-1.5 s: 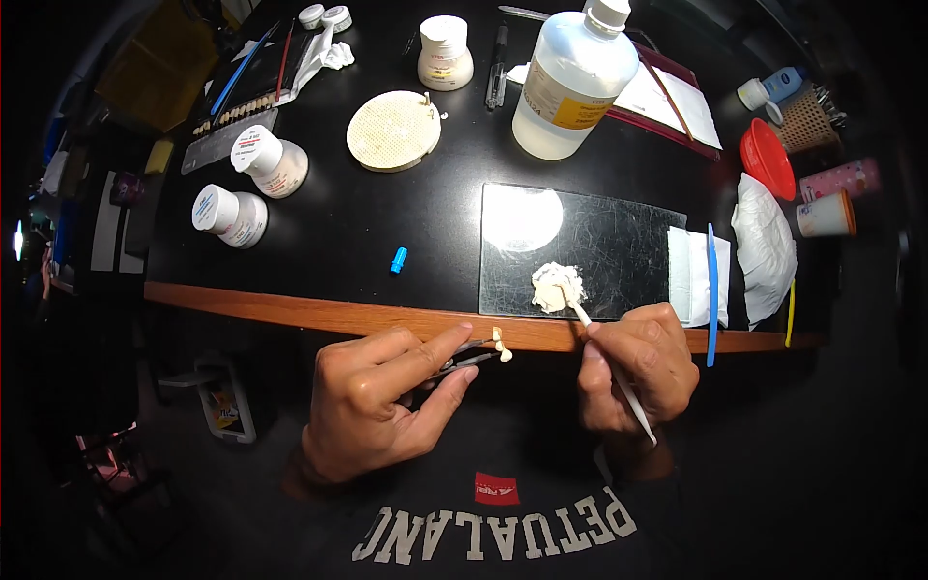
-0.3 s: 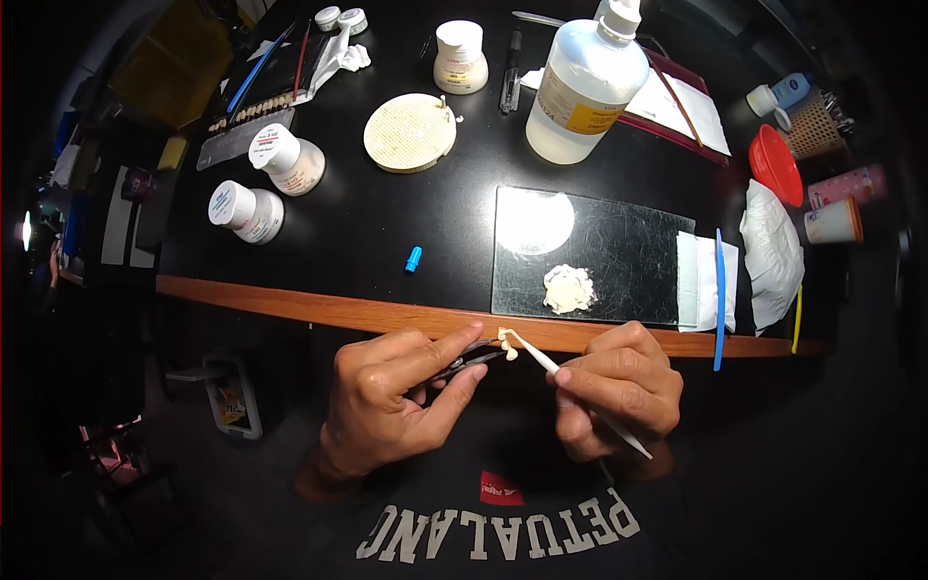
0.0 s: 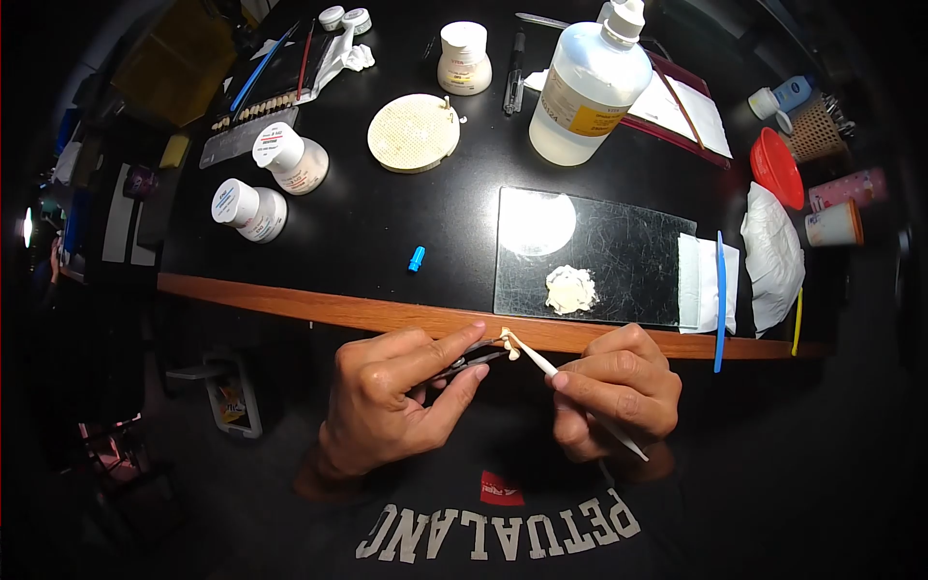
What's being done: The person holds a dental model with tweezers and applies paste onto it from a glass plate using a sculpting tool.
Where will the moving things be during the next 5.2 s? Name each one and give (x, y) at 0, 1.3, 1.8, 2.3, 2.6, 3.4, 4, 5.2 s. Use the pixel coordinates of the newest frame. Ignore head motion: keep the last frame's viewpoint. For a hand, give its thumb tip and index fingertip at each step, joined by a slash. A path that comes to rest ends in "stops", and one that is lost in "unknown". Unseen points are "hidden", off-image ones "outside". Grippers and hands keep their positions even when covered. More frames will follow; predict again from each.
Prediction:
white sculpting tool: (577, 393) (577, 388) (576, 395) (574, 392) (582, 394) (585, 395) (583, 393) (625, 365)
metal tweezers: (463, 364) (461, 366) (464, 366) (465, 366) (464, 364) (465, 362) (466, 363) (473, 384)
small cream dental model: (509, 345) (506, 342) (509, 344) (509, 344) (508, 346) (508, 348) (507, 351) (507, 366)
left hand: (475, 372)/(485, 320) (473, 375)/(484, 320) (474, 377)/(483, 322) (474, 377)/(483, 322) (474, 374)/(483, 320) (475, 368)/(482, 322) (474, 367)/(485, 323) (484, 392)/(498, 347)
right hand: (556, 390)/(552, 380) (560, 381)/(559, 370) (558, 389)/(554, 380) (555, 386)/(552, 376) (561, 386)/(561, 377) (561, 386)/(562, 374) (560, 381)/(559, 371) (608, 339)/(608, 327)

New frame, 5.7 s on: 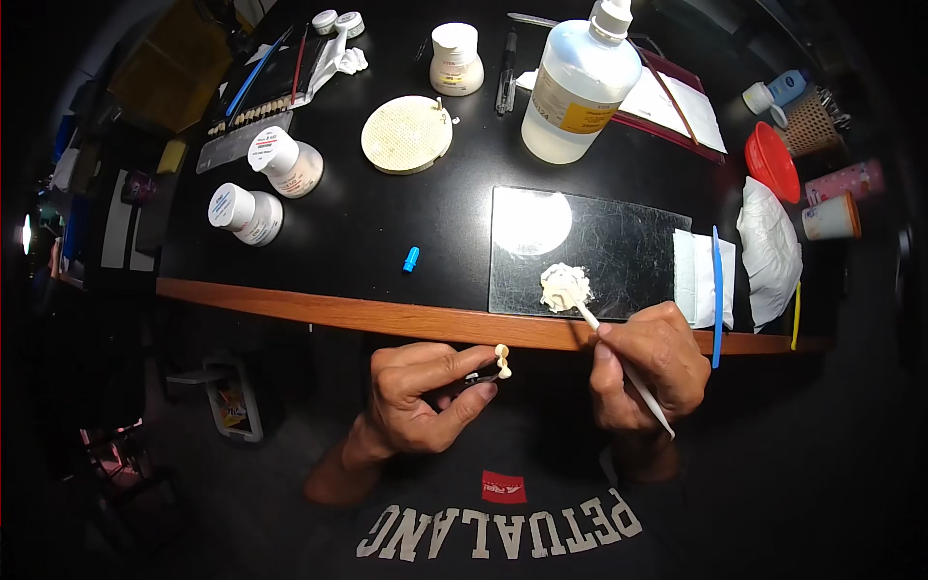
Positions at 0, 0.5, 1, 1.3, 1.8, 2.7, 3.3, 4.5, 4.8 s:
white sculpting tool: (624, 364) (578, 398) (576, 396) (619, 379) (621, 374) (575, 400) (574, 402) (582, 400) (586, 397)
right hand: (600, 344)/(601, 333) (555, 393)/(554, 385) (552, 393)/(551, 384) (594, 357)/(597, 341) (598, 353)/(601, 338) (552, 394)/(549, 383) (550, 402)/(549, 392) (557, 399)/(558, 392) (562, 395)/(561, 389)

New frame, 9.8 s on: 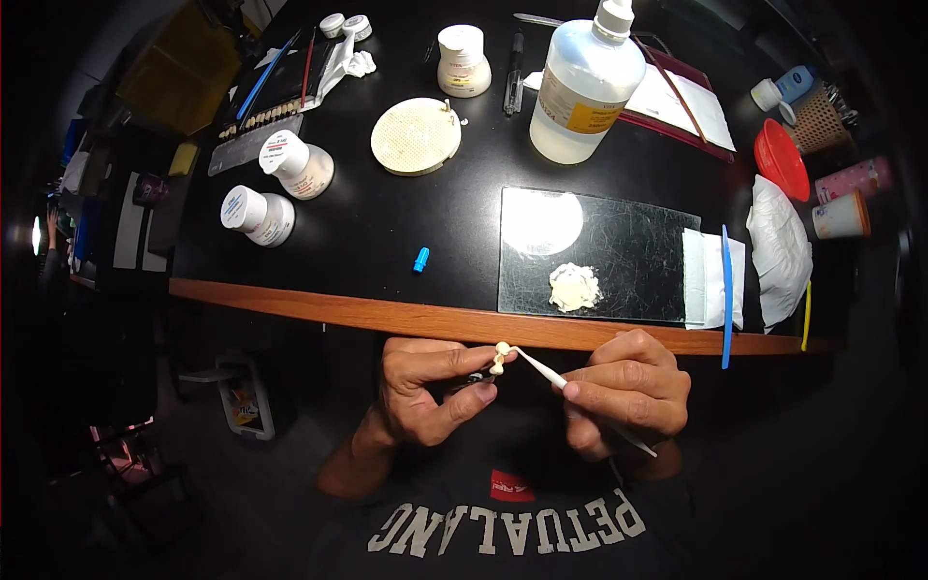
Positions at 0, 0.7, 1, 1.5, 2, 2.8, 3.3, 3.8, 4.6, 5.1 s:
white sculpting tool: (586, 400) (591, 409) (585, 405) (586, 408) (587, 409) (586, 402) (632, 370) (628, 362) (596, 412) (589, 409)
right hand: (561, 399)/(566, 392) (562, 429)/(573, 399) (551, 430)/(565, 399) (550, 434)/(565, 401) (552, 435)/(564, 404) (551, 415)/(565, 396) (614, 347)/(613, 332) (612, 342)/(609, 328) (574, 415)/(576, 405) (566, 410)/(568, 400)

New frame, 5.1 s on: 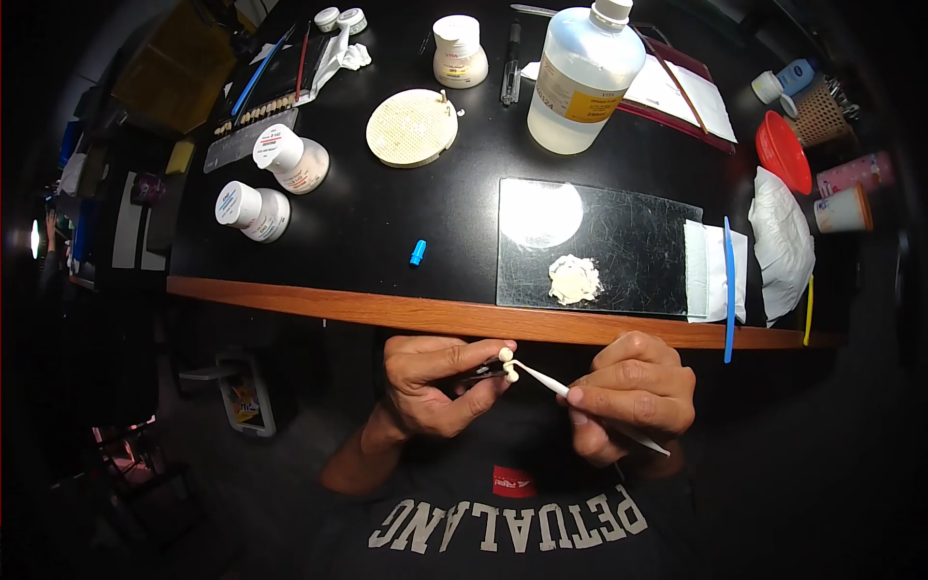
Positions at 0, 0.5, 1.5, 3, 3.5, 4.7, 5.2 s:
white sculpting tool: (590, 405) (593, 405) (605, 393) (612, 391) (635, 349) (603, 380) (601, 383)
metal tweezers: (481, 373) (482, 372) (487, 370) (490, 366) (472, 347) stops
small cream dental model: (508, 364) (508, 365) (509, 358) (525, 352) (515, 321) stops
left hand: (495, 381)/(507, 345) (498, 383)/(509, 343) (524, 379)/(516, 338) (506, 376)/(506, 337) (481, 353)/(490, 312) (488, 356)/(495, 311) (488, 355)/(495, 310)
right hand: (567, 405)/(568, 395) (572, 396)/(576, 388) (586, 391)/(588, 378) (594, 391)/(595, 377) (620, 333)/(618, 321) (583, 379)/(585, 367) (579, 379)/(579, 368)

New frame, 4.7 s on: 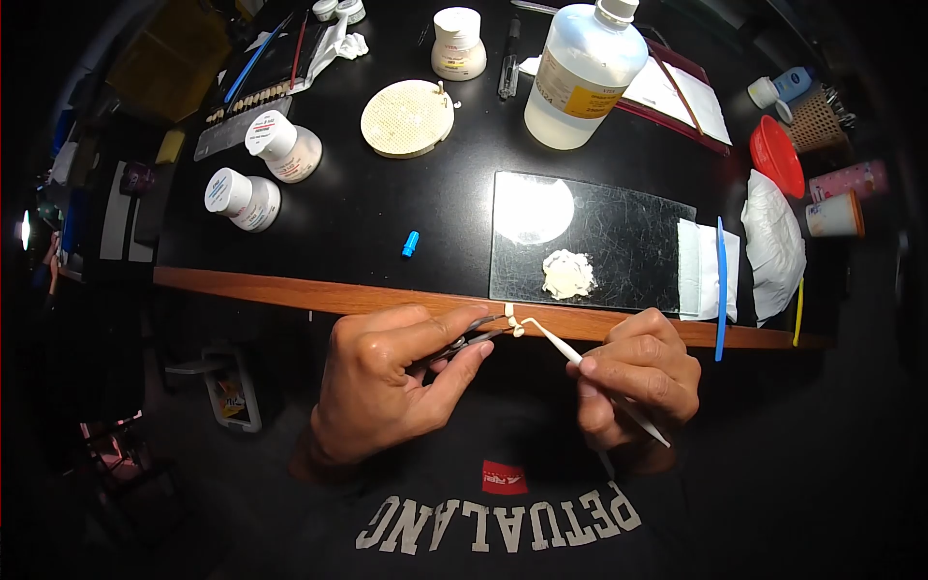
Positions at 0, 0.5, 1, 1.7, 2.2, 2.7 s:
white sculpting tool: (597, 376) (596, 379) (593, 376) (619, 370) (732, 346) (783, 232)
metal tweezers: (468, 336) (468, 336) (468, 336) (426, 362) (430, 344) (415, 336)
small cream dental model: (513, 320) (512, 320) (512, 320) (436, 348) (444, 331) (437, 306)
left hand: (481, 351)/(488, 305) (480, 349)/(488, 303) (480, 349)/(488, 303) (460, 368)/(461, 341) (446, 348)/(450, 323) (405, 360)/(429, 309)
right hand: (577, 374)/(581, 362) (572, 375)/(574, 363) (570, 369)/(572, 360) (600, 360)/(605, 353) (712, 308)/(703, 284) (757, 208)/(754, 210)

